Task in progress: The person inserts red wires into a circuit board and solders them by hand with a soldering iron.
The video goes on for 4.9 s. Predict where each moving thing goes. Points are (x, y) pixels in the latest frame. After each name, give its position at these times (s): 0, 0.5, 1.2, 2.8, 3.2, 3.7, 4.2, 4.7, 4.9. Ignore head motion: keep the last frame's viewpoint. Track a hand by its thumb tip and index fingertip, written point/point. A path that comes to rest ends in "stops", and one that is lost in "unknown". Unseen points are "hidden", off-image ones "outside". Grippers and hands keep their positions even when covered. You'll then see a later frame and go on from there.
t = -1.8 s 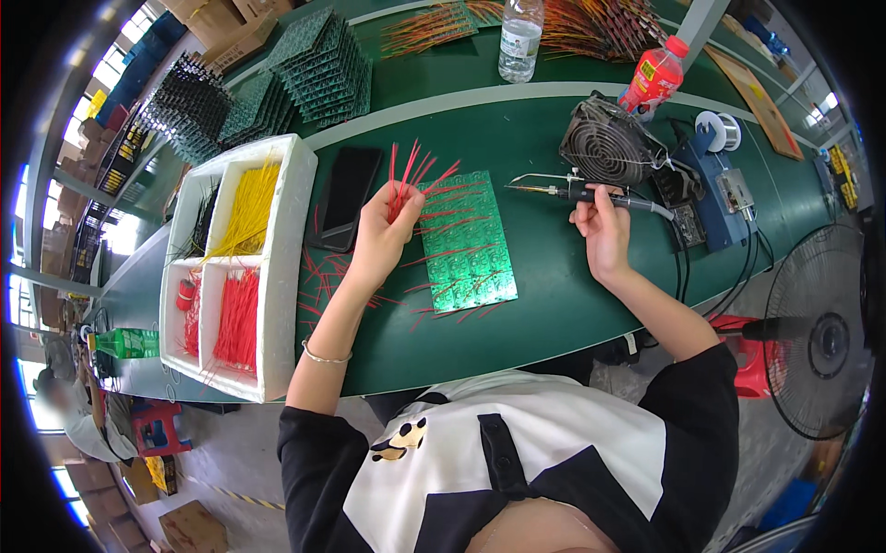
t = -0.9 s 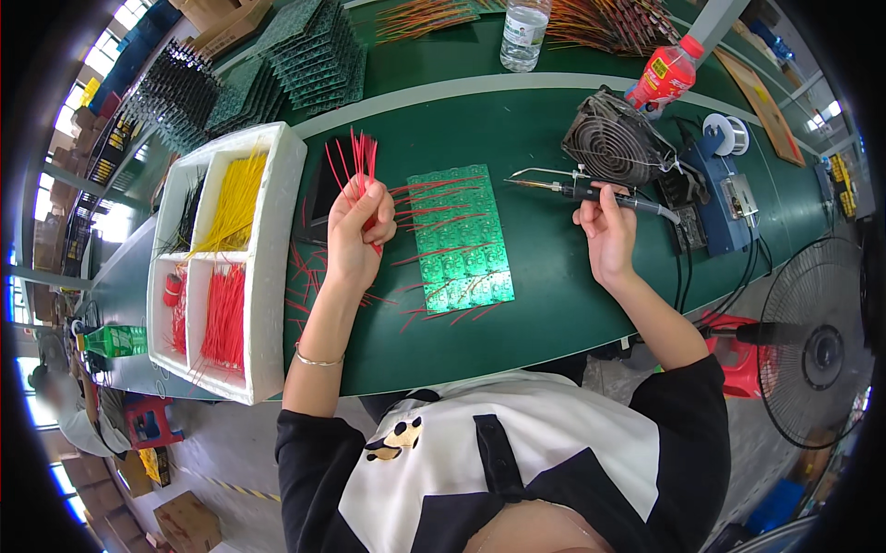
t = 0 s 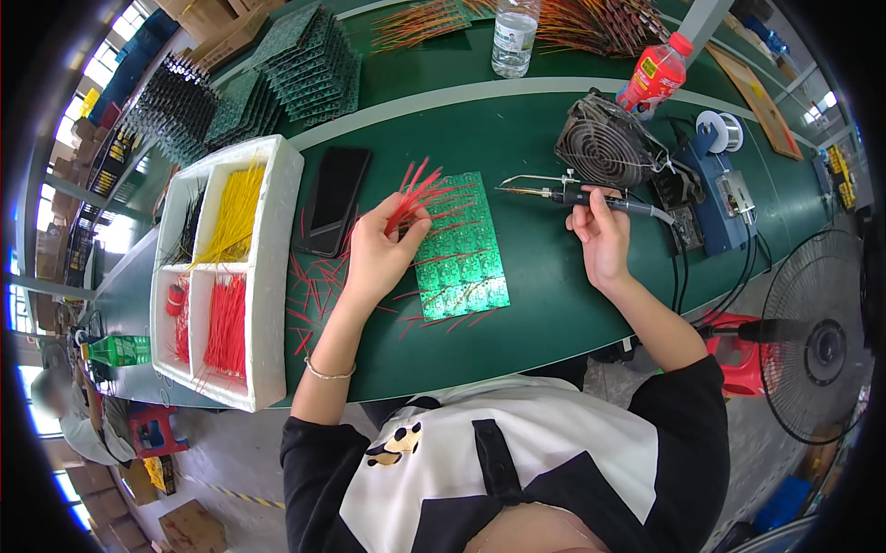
soldering iron with solder feed tube: (576, 199) (572, 200) (570, 205) (566, 206) (569, 206) (570, 204) (565, 212) (528, 219) (522, 226)
bunch of red wires: (408, 203) (427, 208) (431, 207) (433, 217) (434, 217) (425, 208) (323, 206) (381, 237) (381, 241)
left hand: (426, 225)/(422, 219) (434, 220)/(433, 212) (432, 217)/(431, 210) (434, 223)/(433, 215) (434, 223)/(433, 215) (421, 217)/(423, 206) (344, 210)/(352, 209) (396, 254)/(397, 253) (397, 256)/(396, 252)
right hand: (599, 190)/(584, 191) (592, 192)/(575, 190) (588, 195)/(571, 197) (585, 196)/(571, 200) (589, 194)/(576, 198) (590, 192)/(579, 196) (588, 200)/(572, 202) (546, 203)/(537, 212) (539, 210)/(532, 215)

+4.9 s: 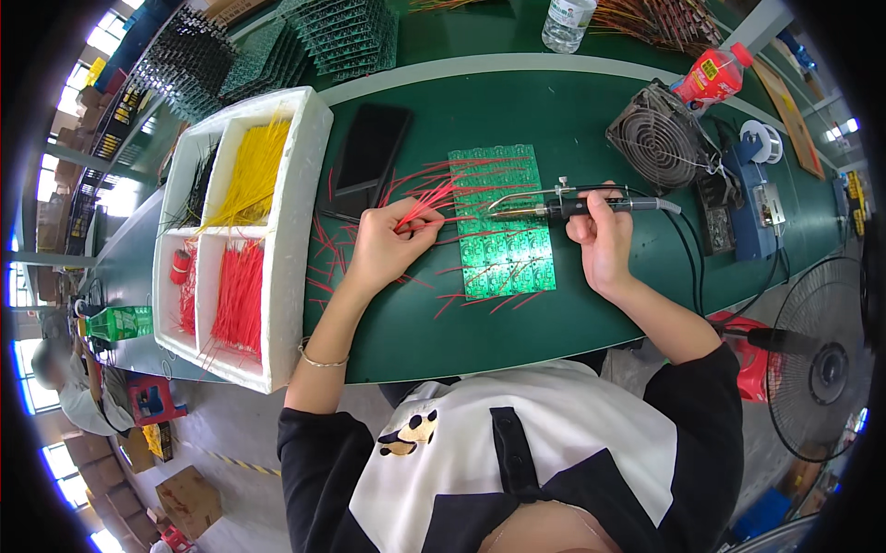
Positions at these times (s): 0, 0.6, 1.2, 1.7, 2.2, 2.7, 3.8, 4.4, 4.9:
soldering iron with solder feed tube: (573, 207) (570, 209) (568, 210) (566, 210) (566, 209) (575, 207) (597, 212) (595, 208) (588, 210)
bunch of red wires: (418, 209) (409, 205) (418, 207) (418, 209) (417, 211) (418, 211) (398, 189) (426, 229) (426, 227)
left hand: (434, 226)/(434, 222) (430, 227)/(430, 224) (432, 230)/(432, 226) (432, 233)/(429, 232) (431, 233)/(429, 233) (432, 231)/(430, 232) (421, 198)/(416, 192) (442, 230)/(439, 223) (439, 226)/(438, 224)
right hand: (593, 194)/(584, 198) (587, 197)/(581, 202) (585, 199)/(578, 202) (584, 199)/(575, 201) (583, 200)/(576, 202) (597, 194)/(587, 197) (621, 197)/(607, 202) (617, 194)/(604, 202) (611, 199)/(598, 200)

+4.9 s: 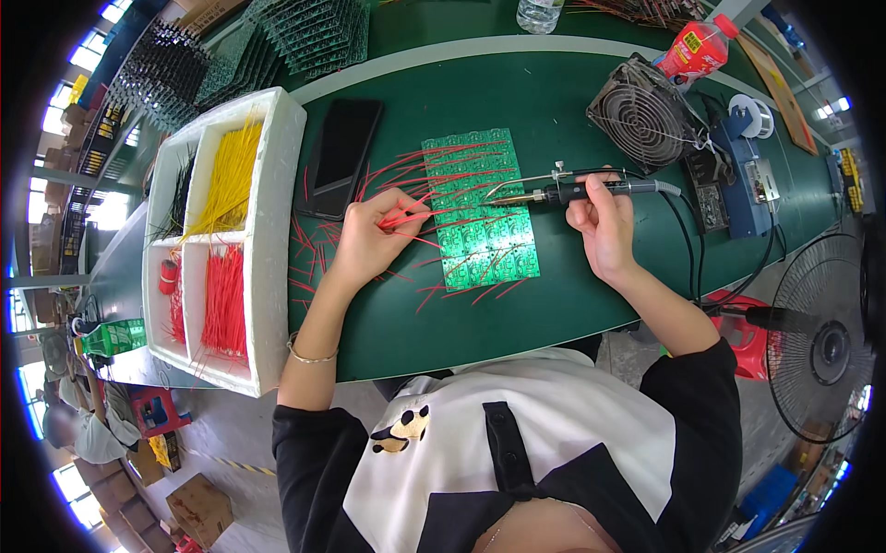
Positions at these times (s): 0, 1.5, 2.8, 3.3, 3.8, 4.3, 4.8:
soldering iron with solder feed tube: (570, 192) (575, 189) (600, 193) (594, 195) stops
bunch of red wires: (404, 220) (406, 208) (425, 202) (445, 209) (453, 215) stops
left hand: (417, 217)/(416, 216) (422, 215)/(420, 213) (431, 203)/(427, 201) (445, 209)/(444, 199) (448, 216)/(456, 205) stops
right hand: (593, 180)/(580, 181) (595, 178)/(582, 181) (623, 182)/(607, 185) (618, 185)/(602, 186) unknown

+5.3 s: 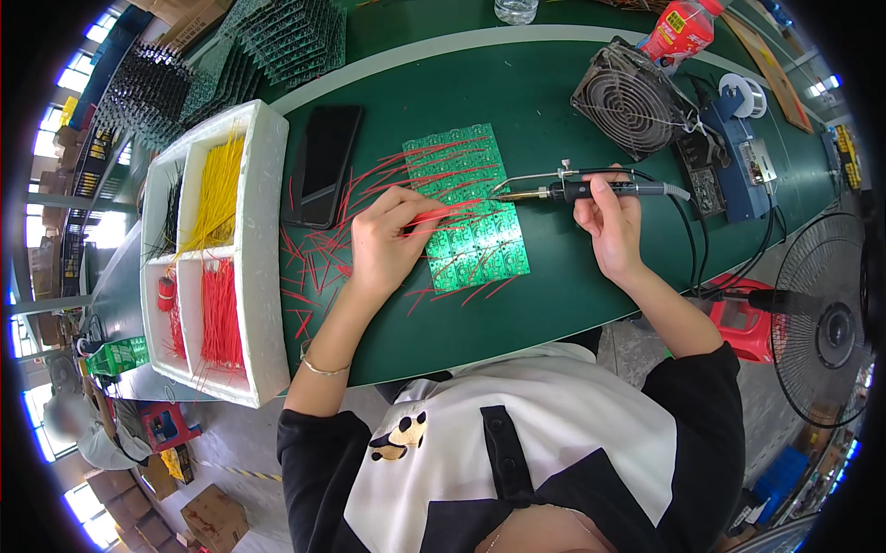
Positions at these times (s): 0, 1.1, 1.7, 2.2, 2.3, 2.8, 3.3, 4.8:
soldering iron with solder feed tube: (576, 191) (612, 181) (603, 184) (600, 185) (602, 185) (600, 187) (598, 187) (594, 192)
bunch of red wires: hidden (370, 199) (418, 189) (424, 207) (422, 205) (452, 201) (460, 202) (452, 208)
right hand: (598, 179)/(587, 180) (636, 173)/(618, 175) (629, 174)/(611, 175) (624, 176)/(609, 176) (625, 176)/(610, 176) (623, 178)/(610, 177) (622, 179)/(610, 177) (615, 181)/(605, 182)

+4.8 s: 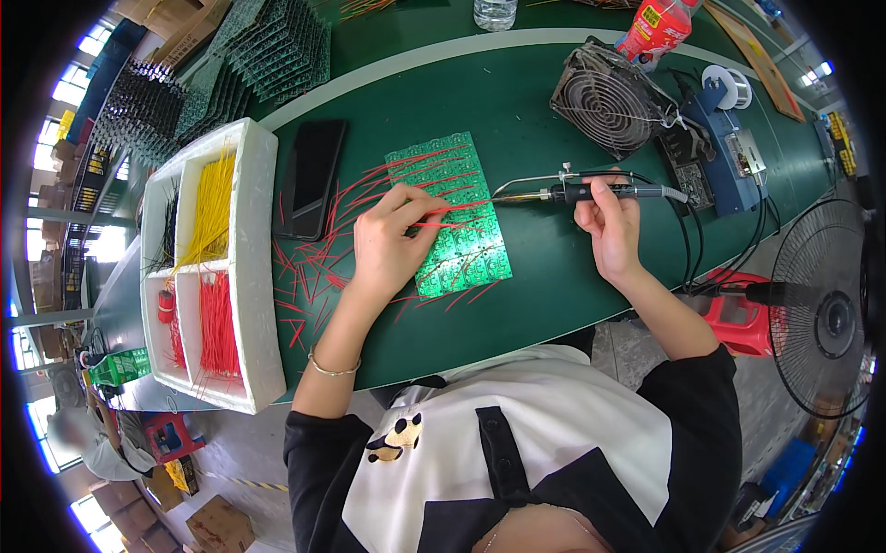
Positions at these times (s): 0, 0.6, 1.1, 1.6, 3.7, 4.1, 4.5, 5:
soldering iron with solder feed tube: (576, 194) (584, 187) (584, 187) (585, 188) (528, 238) (526, 239) (532, 235) (568, 232)
bunch of red wires: (435, 216) (437, 215) (430, 199) (294, 190) (369, 256) (370, 255) (369, 256) (321, 240)
left hand: (435, 216)/(442, 204) (439, 213)/(446, 205) (429, 204)/(436, 196) (307, 206)/(310, 200) (379, 269)/(379, 261) (380, 270)/(380, 263) (381, 270)/(379, 264) (316, 262)/(319, 255)
right hand: (597, 181)/(587, 183) (607, 177)/(593, 180) (608, 176)/(591, 179) (607, 177)/(595, 179) (546, 224)/(540, 230) (542, 227)/(539, 231) (557, 221)/(544, 222) (595, 221)/(572, 218)

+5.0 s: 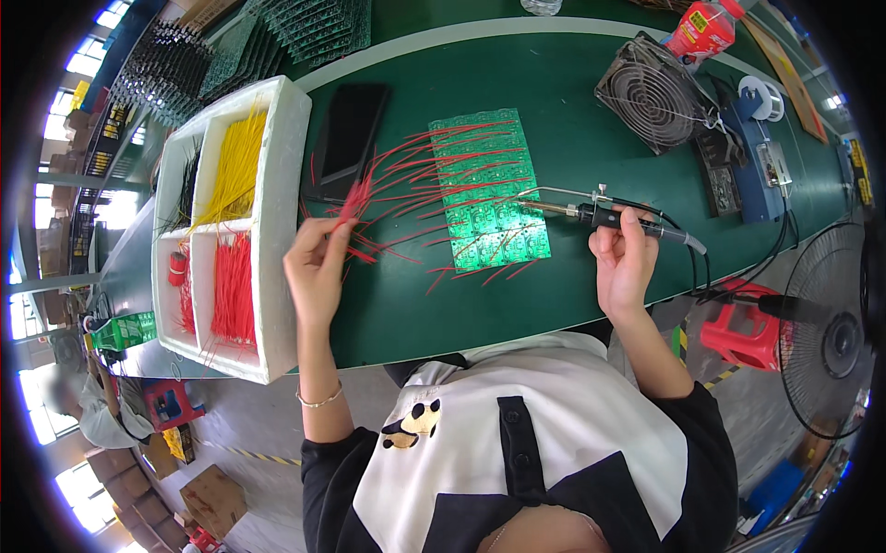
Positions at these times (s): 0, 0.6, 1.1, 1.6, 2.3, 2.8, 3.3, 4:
soldering iron with solder feed tube: (606, 218) (608, 223) (605, 222) (598, 222) (591, 225) (588, 228) (583, 227) (606, 227)
bunch of red wires: (353, 205) (350, 192) (417, 225) (432, 225) stops
left hand: (346, 227)/(350, 220) (358, 212)/(356, 210) (430, 238)/(422, 233) (433, 231)/(435, 222) stops
right hand: (634, 211)/(611, 206) (630, 218)/(617, 216) (629, 218)/(614, 215) (620, 219)/(610, 214) (617, 218)/(603, 215) (609, 222)/(601, 220) (603, 222)/(599, 221) (627, 222)/(618, 222)

